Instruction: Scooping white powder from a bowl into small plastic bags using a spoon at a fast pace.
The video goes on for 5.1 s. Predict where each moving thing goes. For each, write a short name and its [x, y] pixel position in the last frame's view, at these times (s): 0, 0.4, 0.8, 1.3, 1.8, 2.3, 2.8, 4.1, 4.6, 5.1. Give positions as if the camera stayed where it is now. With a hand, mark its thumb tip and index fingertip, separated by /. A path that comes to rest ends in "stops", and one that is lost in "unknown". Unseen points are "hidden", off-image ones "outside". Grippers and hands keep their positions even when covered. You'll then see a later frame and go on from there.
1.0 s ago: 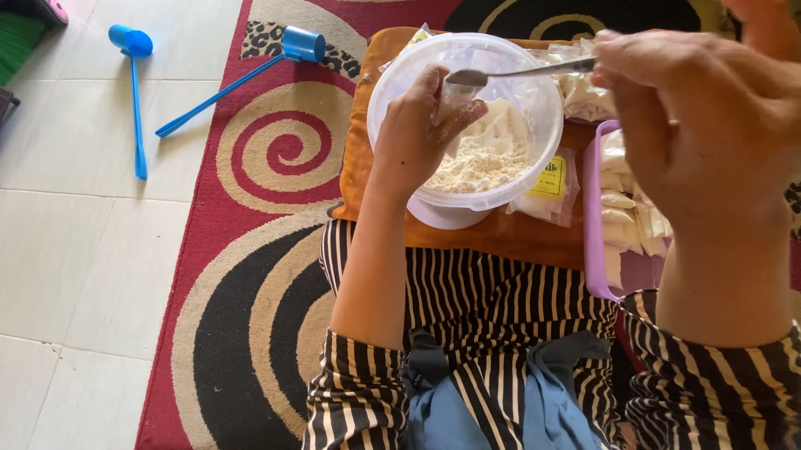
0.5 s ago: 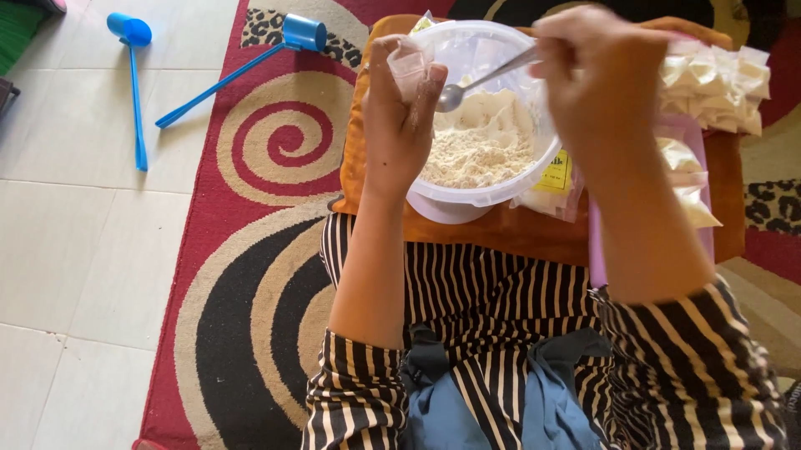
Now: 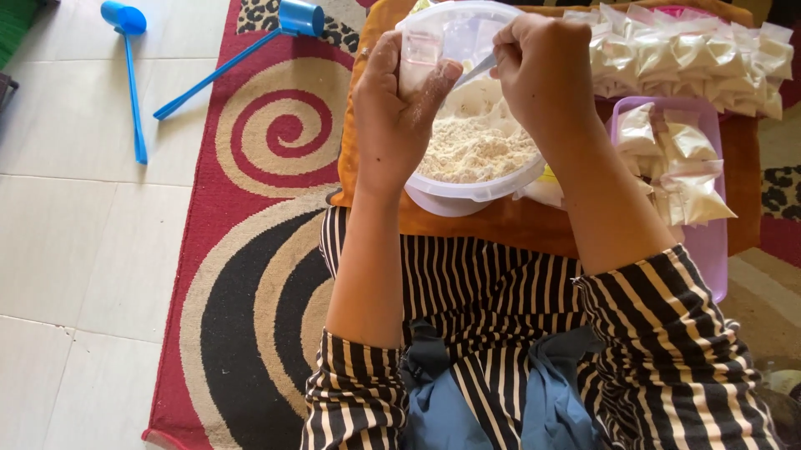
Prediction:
long metal spoon: [483, 66] [482, 69] [485, 66] [508, 45] outside [529, 49] outside [484, 70] [488, 70] [520, 67]
small clear plastic bag: [418, 63] [418, 64] [420, 64] [417, 64] [442, 87] [442, 88] [426, 72] stops
left hand: [453, 66]/[426, 42] [458, 76]/[427, 36] [456, 78]/[429, 37] [452, 66]/[431, 37] [488, 92]/[435, 65] [491, 95]/[446, 75] [458, 71]/[420, 44] [467, 76]/[434, 60] [469, 77]/[429, 54] [469, 78]/[434, 64]
right hand: [492, 44]/[499, 47] [494, 49]/[495, 51] [499, 44]/[502, 49] [562, 5]/[549, 3] outside outside/[597, 19] outside [495, 57]/[493, 54] [512, 49]/[507, 46] [582, 23]/[573, 27]

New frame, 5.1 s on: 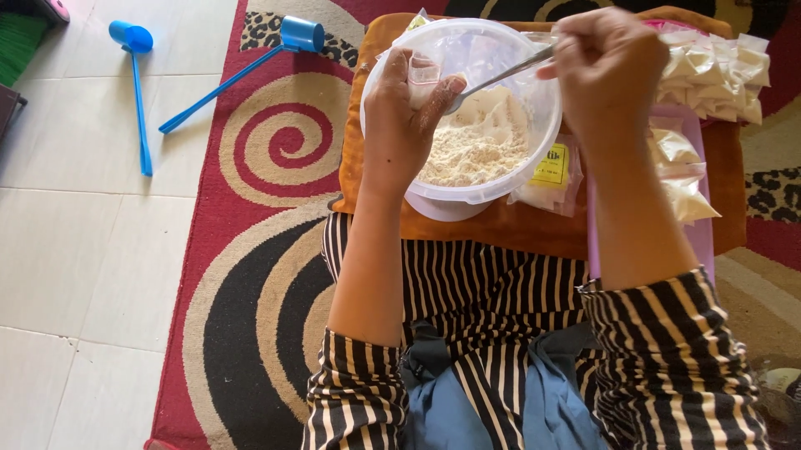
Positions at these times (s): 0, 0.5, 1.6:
long metal spoon: [511, 71] [580, 22] [582, 45]
small clear plastic bag: [422, 79] [449, 94] [428, 82]
left hand: [463, 80]/[430, 68] [486, 112]/[431, 67] [463, 85]/[422, 63]
right hand: [567, 29]/[559, 34] outside outside

